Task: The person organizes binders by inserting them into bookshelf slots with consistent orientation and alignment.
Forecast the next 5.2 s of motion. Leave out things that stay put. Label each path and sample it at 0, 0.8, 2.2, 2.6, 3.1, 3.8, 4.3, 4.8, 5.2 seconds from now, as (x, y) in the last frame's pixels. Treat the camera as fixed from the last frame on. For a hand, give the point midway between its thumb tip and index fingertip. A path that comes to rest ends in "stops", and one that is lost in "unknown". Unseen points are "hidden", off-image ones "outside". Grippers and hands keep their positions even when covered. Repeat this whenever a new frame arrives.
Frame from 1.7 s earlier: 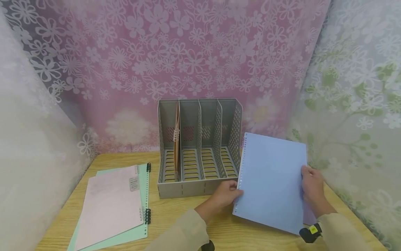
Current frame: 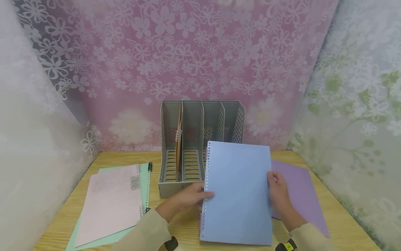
blue binder: (237, 190) (221, 197) (216, 192) (216, 189) (215, 183) (208, 177) (202, 167) (195, 156) (187, 149)
left hand: (220, 191) (202, 200) (199, 195) (199, 194) (200, 191) (194, 184) (188, 177) (185, 177) (181, 173)
right hand: (272, 173) (253, 174) (248, 170) (251, 166) (253, 163) (248, 166) (245, 168) stops

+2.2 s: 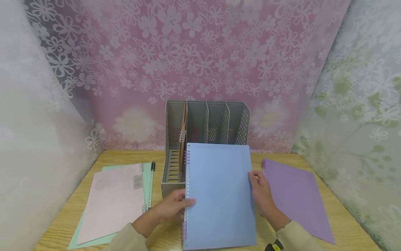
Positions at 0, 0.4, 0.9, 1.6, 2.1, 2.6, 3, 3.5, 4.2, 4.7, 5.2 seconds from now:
blue binder: (219, 195) (219, 191) (219, 185) (212, 178) (206, 168) (199, 157) (191, 150) (186, 145) (183, 140) (185, 139) (186, 139)
left hand: (202, 197) (202, 195) (203, 193) (197, 186) (191, 178) (189, 178) (185, 174) (182, 171) (179, 171) (181, 168) (182, 165)
right hand: (252, 173) (255, 169) (258, 165) (252, 169) (249, 170) stops

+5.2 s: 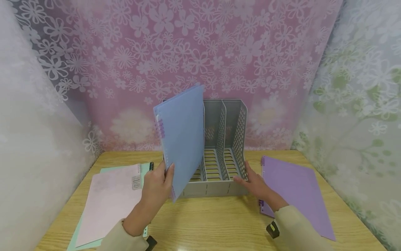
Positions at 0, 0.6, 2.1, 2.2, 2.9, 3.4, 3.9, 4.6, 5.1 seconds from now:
blue binder: (182, 139) (183, 138) (194, 130) (195, 130) (199, 131) (200, 134) stops
left hand: (178, 164) (185, 162) (199, 150) (199, 151) (203, 151) (203, 153) (204, 157) (204, 156) (203, 152)

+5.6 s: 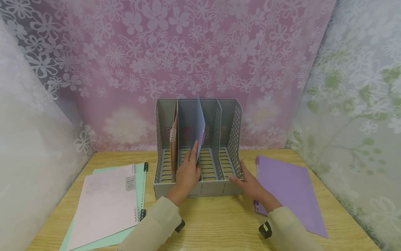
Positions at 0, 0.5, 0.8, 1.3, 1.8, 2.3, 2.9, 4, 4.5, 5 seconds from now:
left hand: (202, 152) (204, 154) (206, 153) (206, 156) (215, 163) (240, 176) (261, 197) stops

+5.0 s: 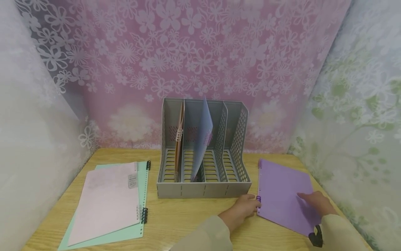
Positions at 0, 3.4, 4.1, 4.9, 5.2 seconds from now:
purple binder: (288, 195) (288, 198) (286, 191) (277, 183) (270, 181)
left hand: (262, 200) (265, 202) (262, 198) (247, 197) (243, 199)

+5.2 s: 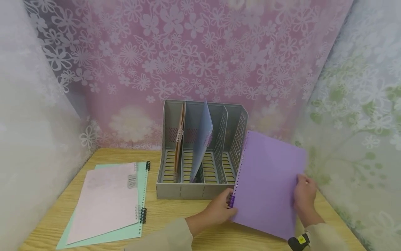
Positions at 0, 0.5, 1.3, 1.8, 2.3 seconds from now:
purple binder: (268, 183) (261, 182) (252, 179) (247, 180) (243, 181)
left hand: (241, 201) (234, 200) (227, 199) (225, 198) (222, 197)
right hand: (302, 176) (296, 173) (289, 170) (284, 169) (281, 170)

